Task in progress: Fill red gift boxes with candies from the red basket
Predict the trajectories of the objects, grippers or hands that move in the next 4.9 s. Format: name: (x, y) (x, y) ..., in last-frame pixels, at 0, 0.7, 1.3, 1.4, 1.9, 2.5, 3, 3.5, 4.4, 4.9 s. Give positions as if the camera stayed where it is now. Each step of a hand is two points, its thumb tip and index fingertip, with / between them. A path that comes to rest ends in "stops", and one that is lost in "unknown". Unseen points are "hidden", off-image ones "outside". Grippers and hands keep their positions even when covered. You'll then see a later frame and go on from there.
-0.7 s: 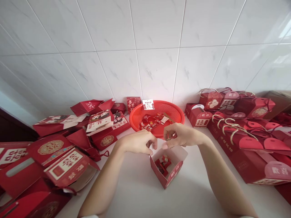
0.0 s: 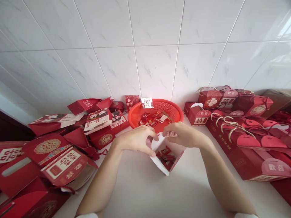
small red gift box with white lining: (166, 156) (167, 160) (166, 158) (166, 158) (169, 161) (168, 162) (168, 162) (169, 162) (172, 161) (180, 155)
left hand: (154, 157)/(158, 143) (153, 159)/(158, 149) (155, 158)/(156, 147) (155, 159)/(155, 149) (158, 159)/(153, 155) (157, 152)/(162, 147) (155, 153)/(157, 155) (173, 163)/(174, 150) (175, 164)/(169, 161) (179, 166)/(186, 151)
right hand: (169, 140)/(164, 141) (163, 158)/(167, 159) (170, 161)/(169, 161) (176, 161)/(173, 161) (182, 150)/(184, 147) (182, 150)/(177, 155) (175, 152)/(174, 143) (173, 152)/(171, 145) (172, 164)/(170, 139) (174, 152)/(174, 137)

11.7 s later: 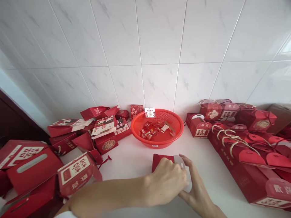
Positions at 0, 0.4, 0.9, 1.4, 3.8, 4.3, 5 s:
red gift box with round gold emblem: (167, 170) (163, 175) (158, 180) (153, 186) (156, 174) stops
left hand: (175, 183)/(177, 180) (161, 164)/(167, 168) (156, 160)/(160, 162) (155, 170)/(160, 166) (158, 140)/(158, 129) (156, 136)/(157, 133) (155, 125)/(158, 124)
right hand: (173, 183)/(181, 158) (174, 178)/(176, 156) (173, 184)/(164, 176) (163, 171)/(158, 173) (167, 120)/(167, 121) stops

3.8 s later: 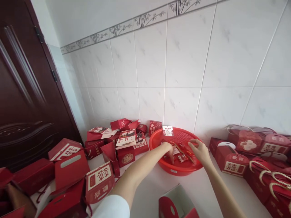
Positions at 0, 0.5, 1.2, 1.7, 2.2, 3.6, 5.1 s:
left hand: (177, 164)/(177, 150) (174, 157)/(175, 154) (174, 145)/(177, 144) (170, 147)/(175, 145) (171, 145)/(179, 142) (171, 149)/(179, 146) (178, 157)/(176, 151)
right hand: (189, 142)/(188, 142) (189, 143)/(188, 144) (190, 143)/(188, 143) (190, 143)/(188, 143) (190, 143)/(188, 143) (189, 144)/(188, 144) (190, 137)/(193, 138)

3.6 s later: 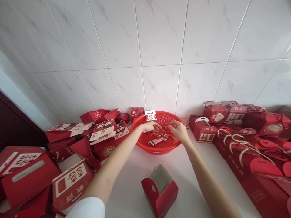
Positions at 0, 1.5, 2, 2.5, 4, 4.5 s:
left hand: (154, 133)/(161, 130) (161, 139)/(158, 134) (158, 130)/(157, 131) (156, 131)/(160, 132) (157, 126)/(158, 128) (157, 123)/(155, 123)
right hand: (169, 126)/(169, 126) (170, 119)/(172, 120) (169, 121)/(171, 120) stops

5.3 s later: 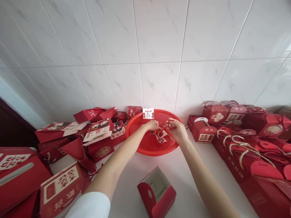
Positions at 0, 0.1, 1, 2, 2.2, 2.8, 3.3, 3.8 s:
left hand: (157, 129)/(157, 130) (157, 130)/(156, 132) (162, 133)/(161, 131) (163, 128)/(163, 128) unknown

